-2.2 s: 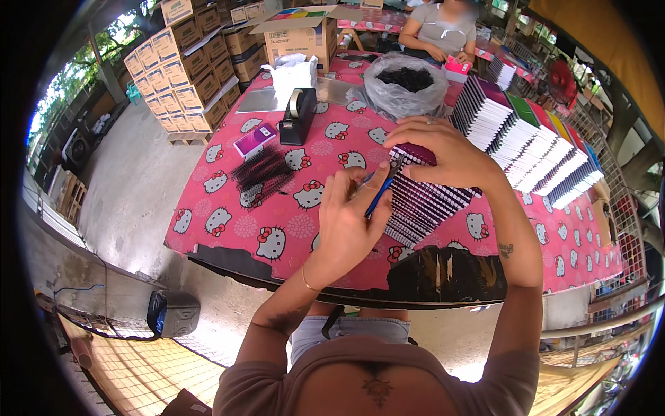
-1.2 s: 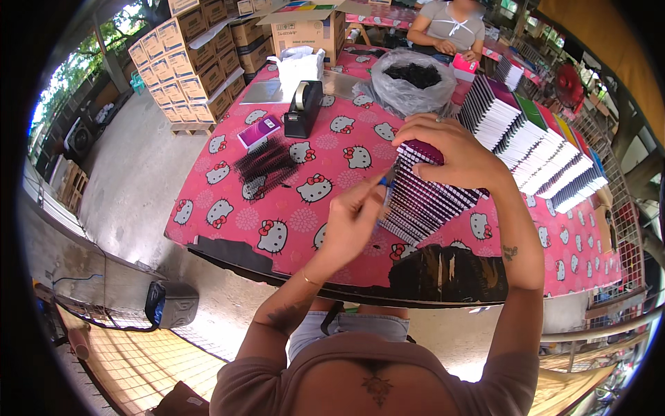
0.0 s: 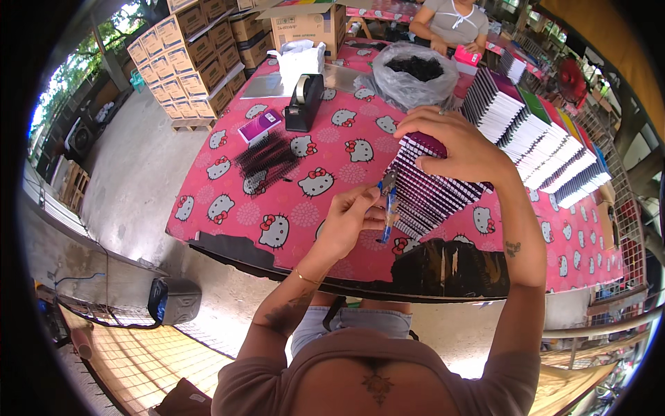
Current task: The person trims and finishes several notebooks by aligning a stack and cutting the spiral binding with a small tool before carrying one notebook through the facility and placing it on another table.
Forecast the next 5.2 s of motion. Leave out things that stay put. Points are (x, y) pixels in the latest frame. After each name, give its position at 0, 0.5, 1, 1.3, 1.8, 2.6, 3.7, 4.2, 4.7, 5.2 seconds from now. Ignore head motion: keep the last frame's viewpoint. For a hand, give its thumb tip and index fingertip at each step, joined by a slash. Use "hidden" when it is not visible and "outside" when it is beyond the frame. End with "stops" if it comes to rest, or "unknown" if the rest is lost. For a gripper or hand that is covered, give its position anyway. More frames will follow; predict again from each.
blue-handled cutting pliers: (389, 199) (386, 204) (382, 205) (381, 204) (378, 207) (371, 204) (369, 199) (371, 208) (369, 208) (375, 215)
left hand: (374, 189)/(386, 187) (372, 193)/(384, 195) (372, 199)/(380, 202) (372, 198)/(379, 196) (365, 199)/(377, 200) (369, 209)/(371, 196) (366, 205)/(365, 195) (364, 204)/(372, 204) (369, 204)/(368, 195) (364, 208)/(375, 211)

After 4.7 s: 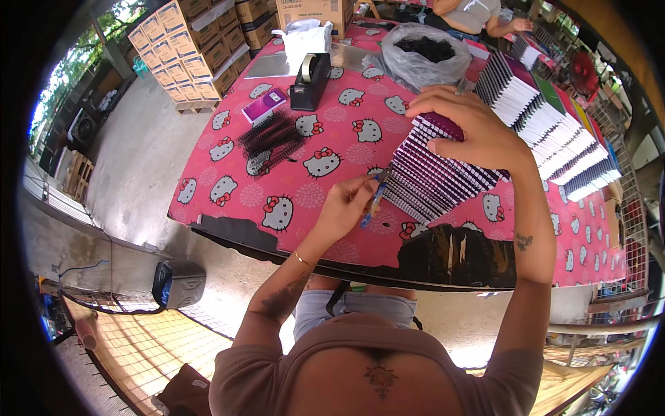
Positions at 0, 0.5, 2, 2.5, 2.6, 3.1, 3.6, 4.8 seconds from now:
left hand: (377, 186)/(376, 177) (371, 190)/(382, 194) (375, 196)/(382, 202) (374, 196)/(379, 198) (370, 192)/(379, 200) (379, 201)/(373, 194) (371, 193)/(381, 198) (378, 200)/(373, 188)

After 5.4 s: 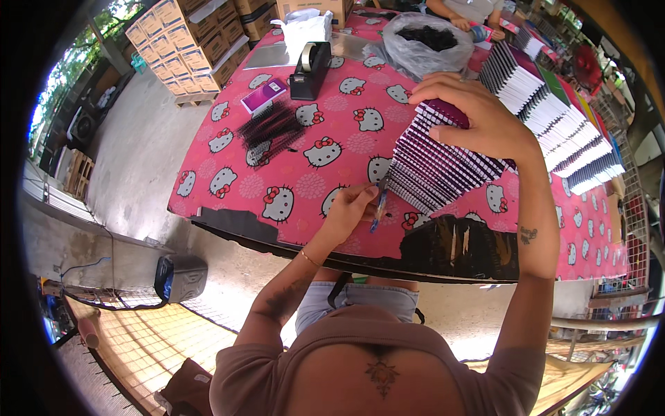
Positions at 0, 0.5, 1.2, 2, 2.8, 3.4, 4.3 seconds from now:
left hand: (374, 189)/(380, 190) (372, 187)/(379, 193) (374, 190)/(372, 191) (372, 190)/(379, 195) (372, 191)/(370, 190) (371, 194)/(371, 203) (366, 192)/(371, 200)

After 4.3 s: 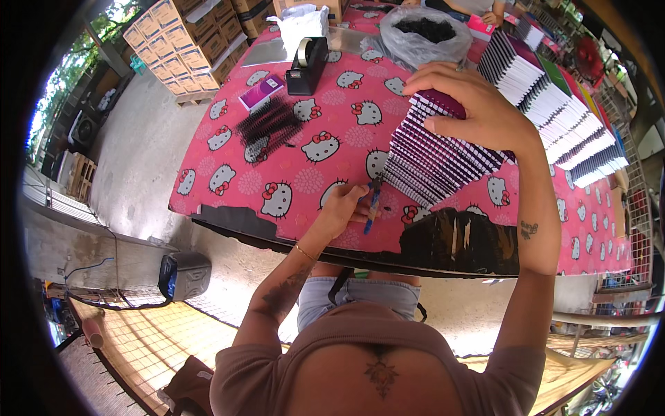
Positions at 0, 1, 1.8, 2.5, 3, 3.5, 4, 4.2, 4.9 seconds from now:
blue-handled cutting pliers: (373, 197) (369, 195) (368, 195) (371, 198) (374, 185) (311, 169) (299, 165) stops
stack of purple spiral notebooks: (435, 153) (434, 152) (434, 153) (434, 153) (436, 151) (445, 138) (451, 142) (448, 133) (404, 51)
left hand: (363, 186)/(370, 194) (363, 183)/(369, 193) (364, 183)/(368, 194) (366, 184)/(370, 193) (375, 198)/(365, 198) (312, 179)/(308, 160) (396, 185)/(386, 168) (397, 174)/(393, 157) (385, 92)/(382, 87)
right hand: (433, 125)/(413, 92) (432, 121)/(415, 90) (432, 121)/(415, 89) (430, 119)/(413, 90) (432, 101)/(415, 76) (465, 186)/(455, 179) (462, 187)/(452, 183) (460, 176)/(450, 172) (429, 81)/(420, 85)

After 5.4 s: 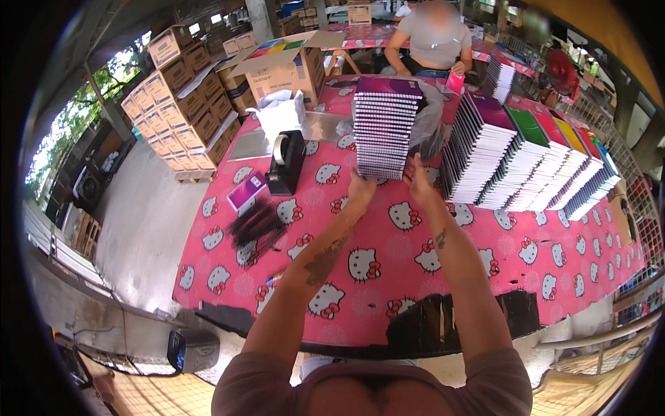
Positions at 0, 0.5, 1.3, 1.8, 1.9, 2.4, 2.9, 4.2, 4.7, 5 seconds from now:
small purple spiral notebook: (247, 190) (247, 190) (247, 190) (247, 190) (247, 190) (271, 187) (242, 189) (168, 159) (208, 95) (228, 81)
left hand: (370, 180)/(355, 171) (370, 279)/(366, 263) (379, 294)/(371, 280) (318, 341)/(313, 325) (262, 329)/(253, 315) (231, 304)/(220, 289) (215, 315)/(210, 299) (173, 200)/(174, 202) (190, 167)/(190, 170) (204, 142)/(204, 144)
right hand: (411, 155)/(403, 159) (379, 220)/(386, 201) (384, 223)/(390, 201) (389, 215)/(393, 201) (345, 211)/(347, 197) (267, 185)/(278, 166) (248, 184)/(253, 176) (170, 156)/(178, 153) (212, 92)/(214, 92) (234, 78)/(236, 78)

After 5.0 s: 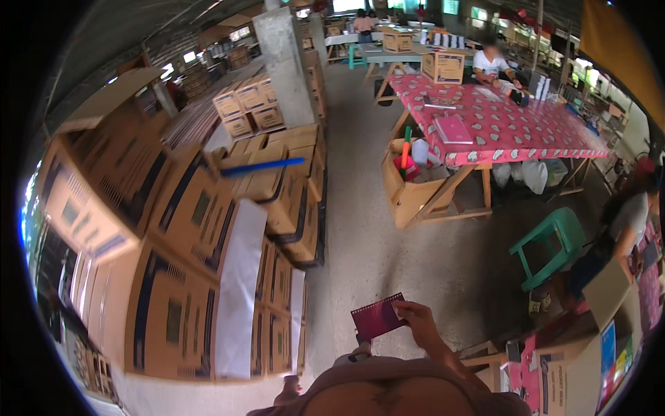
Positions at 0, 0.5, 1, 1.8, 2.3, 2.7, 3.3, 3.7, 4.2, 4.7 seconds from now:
small purple spiral notebook: (379, 316) (391, 163) (356, 101) (348, 63) (342, 55) (343, 45) (347, 41) (365, 38) (379, 35) (401, 34)
left hand: (300, 369)/(301, 372) (363, 184)/(363, 187) (320, 182)/(320, 186) (332, 107)/(332, 110) (332, 79)/(332, 81) (330, 77)/(330, 79) (331, 63)/(331, 64) (343, 53)/(342, 55) (367, 47)/(366, 48) (398, 46)/(399, 47)
right hand: (402, 311)/(397, 303) (402, 167)/(400, 159) (364, 101)/(362, 99) (352, 62)/(351, 64) (347, 55)/(346, 55) (346, 45)/(345, 46) (351, 41)/(350, 41) (368, 40)/(368, 39) (381, 36)/(382, 35) (403, 35)/(404, 35)

